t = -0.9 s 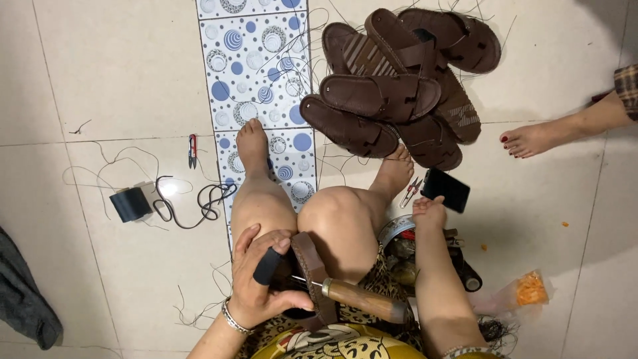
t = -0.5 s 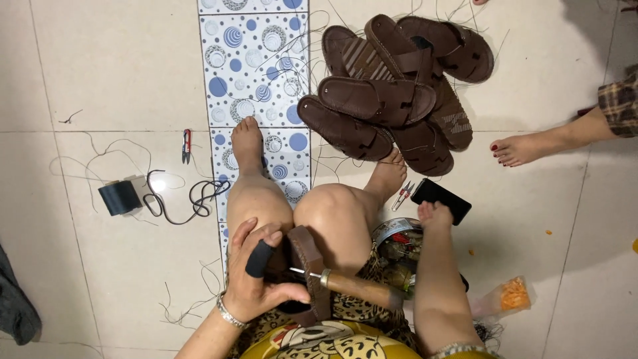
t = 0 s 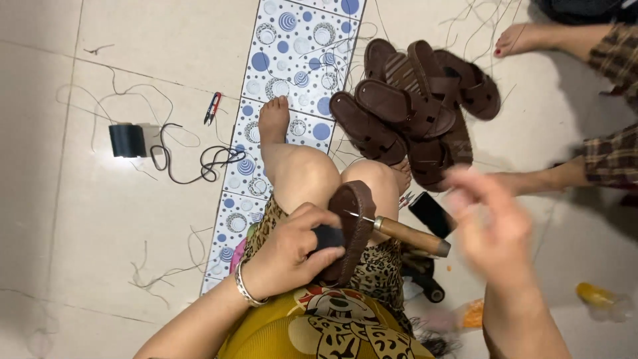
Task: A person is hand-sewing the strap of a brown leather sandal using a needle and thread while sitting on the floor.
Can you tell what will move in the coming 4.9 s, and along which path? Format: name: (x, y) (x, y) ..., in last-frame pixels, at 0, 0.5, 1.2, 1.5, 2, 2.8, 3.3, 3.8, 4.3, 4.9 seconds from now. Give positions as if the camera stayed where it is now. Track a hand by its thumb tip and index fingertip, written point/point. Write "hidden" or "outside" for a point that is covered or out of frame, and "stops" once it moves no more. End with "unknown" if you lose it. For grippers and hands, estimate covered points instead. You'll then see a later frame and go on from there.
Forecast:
brown leather sandal: (348, 229) (337, 243) (334, 255) (330, 248) (337, 249) (337, 249) (337, 249) (337, 249) (341, 250) (355, 255)
wooden-handled sewing awl: (404, 233) (363, 241) (399, 296) (453, 247) (435, 246) (407, 245) (430, 243) (410, 255) (388, 244) (451, 264)
dark sewing thread: hidden (259, 213) (382, 278) (350, 246) (303, 199) (285, 199) (306, 223) (325, 237) (272, 221) (285, 223)
left hand: (338, 252)/(336, 248) (326, 253)/(318, 252) (327, 223)/(328, 209) (312, 245)/(321, 239) (223, 149)/(231, 149) (215, 126)/(228, 140) (249, 158)/(256, 178) (319, 203)/(306, 175) (351, 263)/(343, 225) (351, 247)/(349, 245)
right hand: (452, 197)/(458, 174) (360, 247)/(352, 233) (396, 292)/(390, 300) (449, 224)/(449, 224) (381, 271)/(376, 251) (419, 217)/(408, 252) (412, 259)/(404, 214) (412, 272)/(383, 243) (381, 251)/(382, 238) (456, 286)/(421, 247)

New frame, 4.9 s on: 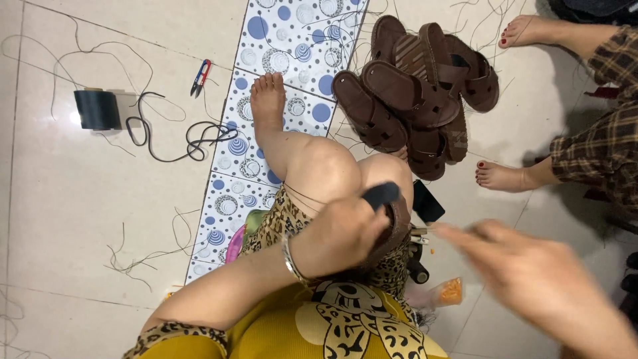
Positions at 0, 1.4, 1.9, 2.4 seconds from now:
brown leather sandal: (384, 229) (365, 228) stops
wooden-handled sewing awl: (469, 235) (441, 251) (472, 224) (435, 218)
dark sewing thread: (304, 195) (328, 185) (302, 161) (335, 170)
left hand: (379, 221)/(375, 219) (254, 102)/(278, 121) (347, 218)/(348, 222) (316, 160)/(306, 142)
right hand: (473, 255)/(442, 219) (425, 243)/(407, 251) (449, 237)/(446, 197) (439, 238)/(404, 214)

